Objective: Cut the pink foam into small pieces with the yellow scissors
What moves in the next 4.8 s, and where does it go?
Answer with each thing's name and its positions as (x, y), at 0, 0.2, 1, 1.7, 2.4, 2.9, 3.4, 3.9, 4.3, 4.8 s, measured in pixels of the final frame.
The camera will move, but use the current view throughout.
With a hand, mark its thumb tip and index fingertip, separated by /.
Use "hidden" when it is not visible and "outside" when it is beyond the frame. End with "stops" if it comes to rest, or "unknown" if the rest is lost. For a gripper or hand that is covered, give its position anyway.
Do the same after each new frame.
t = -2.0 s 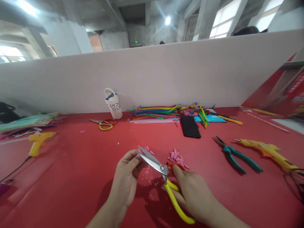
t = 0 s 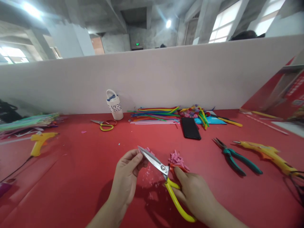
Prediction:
large yellow-handled scissors: (166, 175) (175, 173) (175, 171) (166, 175) (166, 176) (166, 176) (168, 174) (180, 166) (178, 169) (177, 168)
small pink foam piece: (141, 151) (153, 162) (164, 172) (141, 152) (141, 152) (141, 151) (144, 153) (172, 183) (171, 183) (170, 182)
left hand: (141, 155)/(143, 154) (154, 164)/(154, 164) (164, 173)/(164, 175) (142, 154)/(145, 156) (143, 155)/(145, 154) (143, 156)/(145, 155) (145, 156)/(146, 156) (174, 190)/(175, 189) (172, 184)/(175, 189) (173, 186)/(170, 185)
right hand: (169, 182)/(175, 181) (170, 177)/(179, 184) (171, 179)/(180, 182) (167, 184)/(174, 179) (167, 184)/(173, 179) (168, 184)/(173, 180) (168, 181)/(177, 184) (169, 176)/(172, 180) (171, 180)/(174, 183) (171, 178)/(176, 180)

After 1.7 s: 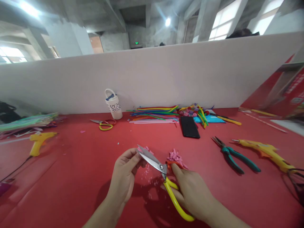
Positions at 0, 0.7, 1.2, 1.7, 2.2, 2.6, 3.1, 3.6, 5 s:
large yellow-handled scissors: (164, 174) (164, 175) (165, 175) (166, 173) (178, 165) (176, 168) (175, 167) (166, 174) (164, 174)
small pink foam piece: (139, 151) (139, 151) (139, 151) (142, 152) (170, 181) (169, 181) (169, 180) (143, 152) (140, 152)
left hand: (140, 153)/(143, 155) (141, 154)/(143, 153) (141, 155)/(143, 154) (143, 155)/(144, 155) (171, 188)/(173, 187) (170, 183)/(173, 187) (171, 185)/(168, 183) (144, 155)/(144, 157) (142, 155)/(144, 157)
right hand: (165, 182)/(172, 178) (166, 183)/(171, 177) (167, 183)/(172, 179) (166, 180)/(175, 182) (167, 174)/(171, 179) (169, 179)/(172, 181) (170, 177)/(174, 179) (164, 183)/(172, 178) (166, 181)/(172, 178)

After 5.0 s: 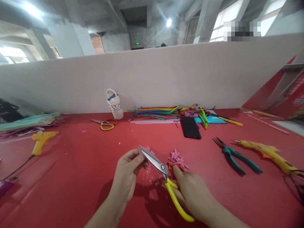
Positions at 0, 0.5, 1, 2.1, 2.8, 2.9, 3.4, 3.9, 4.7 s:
large yellow-handled scissors: (166, 174) (174, 171) (180, 166) (166, 174) (166, 176) (166, 176) (168, 175) (173, 170) (178, 173)
small pink foam piece: (142, 151) (152, 159) (172, 182) (142, 150) (141, 150) (142, 150) (144, 152) (146, 152) (168, 181)
left hand: (144, 155)/(146, 157) (154, 162)/(154, 163) (174, 188)/(174, 189) (143, 154)/(146, 154) (143, 153)/(144, 152) (143, 154)/(144, 152) (146, 155)/(146, 156) (147, 156)/(147, 157) (170, 178)/(172, 187)
right hand: (167, 181)/(173, 178) (169, 175)/(176, 181) (169, 176)/(173, 180) (166, 183)/(172, 178) (166, 184)/(172, 180) (166, 184)/(171, 179) (166, 181)/(173, 180) (169, 174)/(173, 176) (171, 184)/(173, 184)

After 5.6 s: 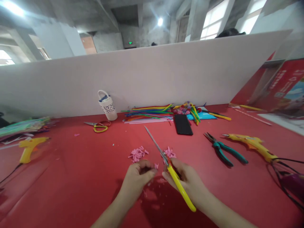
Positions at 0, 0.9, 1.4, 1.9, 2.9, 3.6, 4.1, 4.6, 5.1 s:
large yellow-handled scissors: (169, 167) (158, 172) (158, 173) (158, 173) (170, 163) (168, 163) (171, 163) (163, 172) (159, 175)
small pink foam piece: (155, 168) (132, 152) (132, 152) (131, 151) (163, 179) (161, 177) (165, 179) (141, 155) (134, 152)
left hand: (157, 171)/(156, 172) (134, 155)/(135, 155) (133, 155)/(135, 155) (133, 155)/(135, 155) (163, 184)/(164, 184) (161, 177)/(160, 180) (165, 185)/(166, 184) (142, 159)/(140, 160) (136, 155)/(137, 154)
right hand: (163, 173)/(171, 176) (163, 179)/(165, 174) (163, 178)/(165, 174) (164, 180)/(164, 172) (163, 175)/(165, 176) (163, 176)/(165, 176) (163, 173)/(165, 175) (162, 177)/(168, 179) (160, 182)/(163, 175)

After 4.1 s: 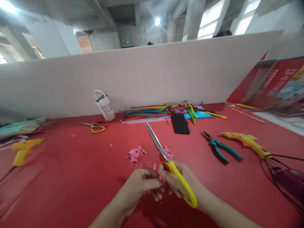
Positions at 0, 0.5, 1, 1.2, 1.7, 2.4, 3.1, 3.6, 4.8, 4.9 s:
large yellow-handled scissors: (168, 162) (160, 171) (156, 175) (156, 174) (156, 174) (168, 159) (177, 141) (172, 145) (163, 162) (163, 163)
small pink foam piece: (161, 178) (138, 155) (131, 152) (131, 152) (131, 152) (160, 175) hidden hidden hidden hidden
small pink foam piece: (155, 167) (155, 167) (155, 167) (155, 167) (155, 167) (155, 167) (155, 167) (157, 168) (159, 175) (159, 174)
left hand: (162, 184)/(163, 184) (139, 159)/(137, 160) (133, 155)/(133, 155) (133, 155)/(133, 155) (133, 155)/(133, 154) (159, 177)/(158, 181) (139, 166)/(144, 166) (156, 172)/(160, 170) (156, 174)/(154, 170) (153, 168)/(154, 171)
right hand: (160, 173)/(161, 175) (159, 177)/(165, 178) (157, 181)/(160, 174) (158, 181)/(160, 175) (160, 181)/(161, 176) (160, 169)/(162, 172) (174, 150)/(174, 151) (172, 153)/(170, 154) (162, 175)/(165, 174) (163, 175)/(165, 174)

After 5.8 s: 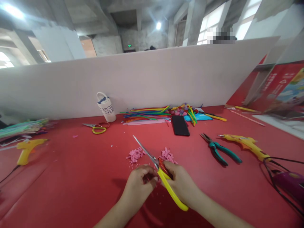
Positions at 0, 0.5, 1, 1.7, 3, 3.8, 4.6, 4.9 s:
large yellow-handled scissors: (159, 169) (159, 171) (158, 170) (156, 173) (156, 174) (168, 164) (164, 168) (164, 168)
small pink foam piece: (159, 180) (150, 170) (142, 160) (130, 153) (129, 153) (154, 169) (157, 175) (153, 170)
left hand: (154, 179)/(160, 180) (154, 181)/(160, 181) (144, 162)/(143, 163) (132, 156)/(133, 155) (131, 156)/(132, 155) (154, 172)/(155, 173) (161, 182)/(161, 181) (154, 173)/(152, 173)
right hand: (161, 178)/(167, 178) (163, 179)/(166, 179) (156, 181)/(164, 178) (157, 181)/(162, 175) (157, 182)/(163, 177) (158, 170)/(159, 171) (159, 176)/(164, 177) (158, 174)/(168, 176)

